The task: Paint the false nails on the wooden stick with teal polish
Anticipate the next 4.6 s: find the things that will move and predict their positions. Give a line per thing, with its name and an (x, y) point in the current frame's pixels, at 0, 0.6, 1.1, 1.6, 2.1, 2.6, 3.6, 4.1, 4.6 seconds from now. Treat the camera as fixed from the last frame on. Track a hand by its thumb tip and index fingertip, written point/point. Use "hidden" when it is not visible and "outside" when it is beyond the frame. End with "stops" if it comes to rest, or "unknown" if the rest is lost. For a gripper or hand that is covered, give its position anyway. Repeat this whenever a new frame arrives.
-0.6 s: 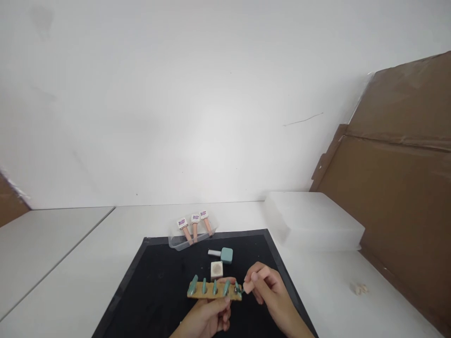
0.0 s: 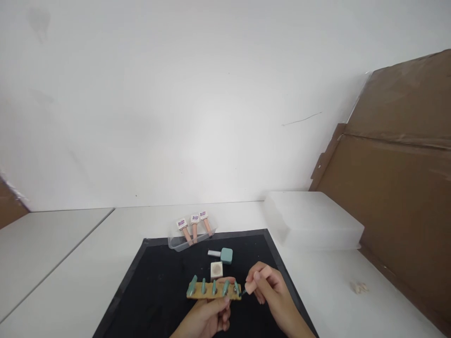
wooden nail holder stick: (214, 291) (214, 291) (214, 290) (214, 291) (214, 291) (215, 292) (221, 294) (231, 306) (228, 301)
polish brush with pink handle: (256, 281) (254, 275) (258, 280) (256, 275) (256, 273) (256, 272) (262, 270) stops
teal false nail on metal stand: (192, 284) (192, 284) (192, 284) (192, 284) (193, 285) (193, 285) (209, 265) (226, 270) (223, 266)
left hand: (229, 296)/(234, 275) (230, 294)/(235, 275) (230, 294)/(234, 274) (230, 294)/(234, 274) (230, 295)/(234, 275) (230, 295)/(235, 276) (232, 294)/(239, 301) (244, 318)/(242, 324) (238, 304)/(237, 316)
right hand: (254, 271)/(252, 292) (253, 266)/(250, 284) (255, 264)/(252, 284) (256, 262)/(253, 281) (256, 261)/(250, 277) (256, 259)/(250, 275) (263, 256)/(256, 273) stops

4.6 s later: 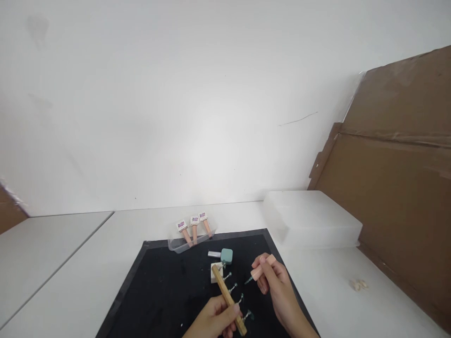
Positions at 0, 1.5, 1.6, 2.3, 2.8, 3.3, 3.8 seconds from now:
wooden nail holder stick: (229, 300) (225, 305) (226, 306) (227, 317) (227, 319) stops
polish brush with pink handle: (261, 269) (257, 255) (255, 257) (231, 257) (238, 256) (235, 271) (227, 265)
teal false nail on metal stand: (223, 266) (224, 267) (224, 267) (224, 267) (227, 273) (229, 276) hidden
left hand: (238, 303)/(238, 316) (242, 316)/(245, 302) (242, 319)/(245, 304) outside/(247, 317) outside/(248, 320) outside/(248, 321) outside/(247, 323)
right hand: (260, 255)/(254, 271) (255, 254)/(247, 249) (252, 257)/(245, 250) (223, 276)/(222, 256) (228, 265)/(228, 256) (239, 275)/(225, 277) (233, 277)/(220, 276)

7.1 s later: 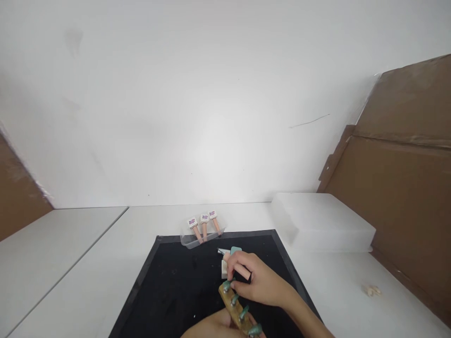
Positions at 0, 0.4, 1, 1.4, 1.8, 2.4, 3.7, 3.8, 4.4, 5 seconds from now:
polish brush with pink handle: (235, 265) (236, 266) (241, 261) (263, 250) (250, 279) (245, 281) (245, 286) (246, 282) (246, 285) (245, 281)
teal false nail on metal stand: (228, 284) (229, 286) (232, 286) (224, 291) (226, 299) (229, 304) (230, 306) (230, 306) (230, 305) (229, 302)
right hand: (240, 284)/(231, 281) (241, 286)/(232, 285) (244, 285)/(237, 279) (263, 243)/(259, 259) (242, 276)/(248, 286) (238, 277)/(243, 286) (239, 282)/(245, 294) (240, 278)/(246, 290) (241, 280)/(244, 290) (241, 283)/(243, 281)

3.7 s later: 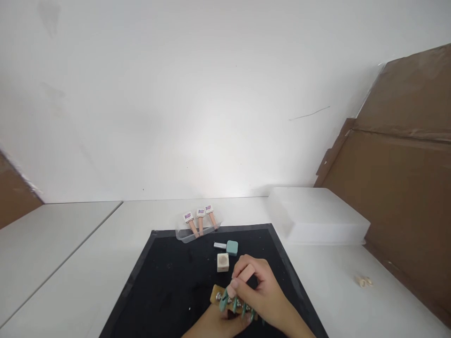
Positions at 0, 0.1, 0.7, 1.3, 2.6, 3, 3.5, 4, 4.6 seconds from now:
polish brush with pink handle: (239, 282) (239, 278) (240, 280) (239, 276) (237, 271) (236, 271) (237, 272) (240, 266) (244, 262)
teal false nail on metal stand: (223, 300) (224, 301) (224, 300) (223, 297) (218, 280) (219, 282) (217, 281) (218, 282) (221, 279)
left hand: (254, 315)/(257, 301) (254, 314)/(257, 307) (254, 316)/(256, 307) (254, 312)/(255, 306) (252, 316)/(247, 322) (253, 321)/(254, 320) (252, 324)/(255, 319) (252, 330)/(257, 319) (255, 324)/(261, 315)
right hand: (232, 277)/(239, 290) (234, 274)/(240, 286) (235, 276)/(238, 286) (234, 279)/(237, 277) (234, 274)/(234, 273) (232, 272)/(232, 271) (235, 270)/(235, 270) (238, 265)/(238, 268) (242, 261)/(242, 263)

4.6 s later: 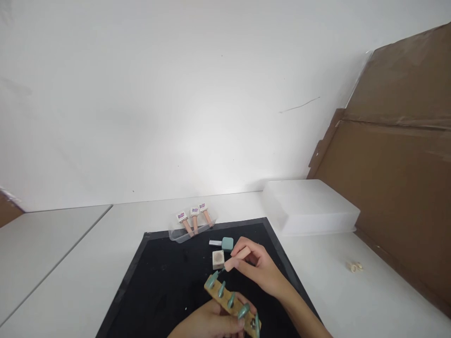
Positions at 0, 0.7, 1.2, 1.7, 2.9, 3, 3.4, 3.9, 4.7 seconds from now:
polish brush with pink handle: (235, 260) (239, 267) (236, 267) (242, 261) (235, 268) (235, 268) (235, 268) (235, 272) (239, 266)
teal false nail on metal stand: (213, 279) hidden hidden (225, 291) (222, 286) stops
right hand: (233, 259)/(233, 261) (234, 255)/(237, 264) (233, 255)/(235, 264) (240, 247)/(241, 257) (233, 260)/(233, 267) (233, 261)/(233, 267) (233, 261)/(235, 267) (235, 270)/(236, 278) (238, 260)/(239, 270)

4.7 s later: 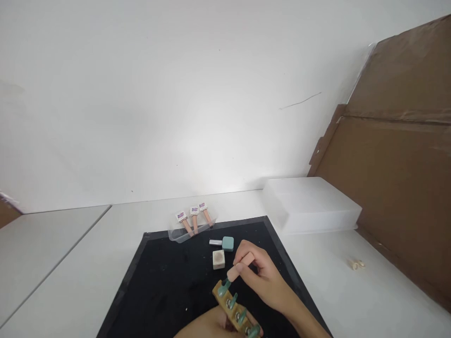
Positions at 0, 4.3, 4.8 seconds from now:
right hand: (237, 262)/(237, 273) (234, 257)/(239, 269) (237, 248)/(241, 260)

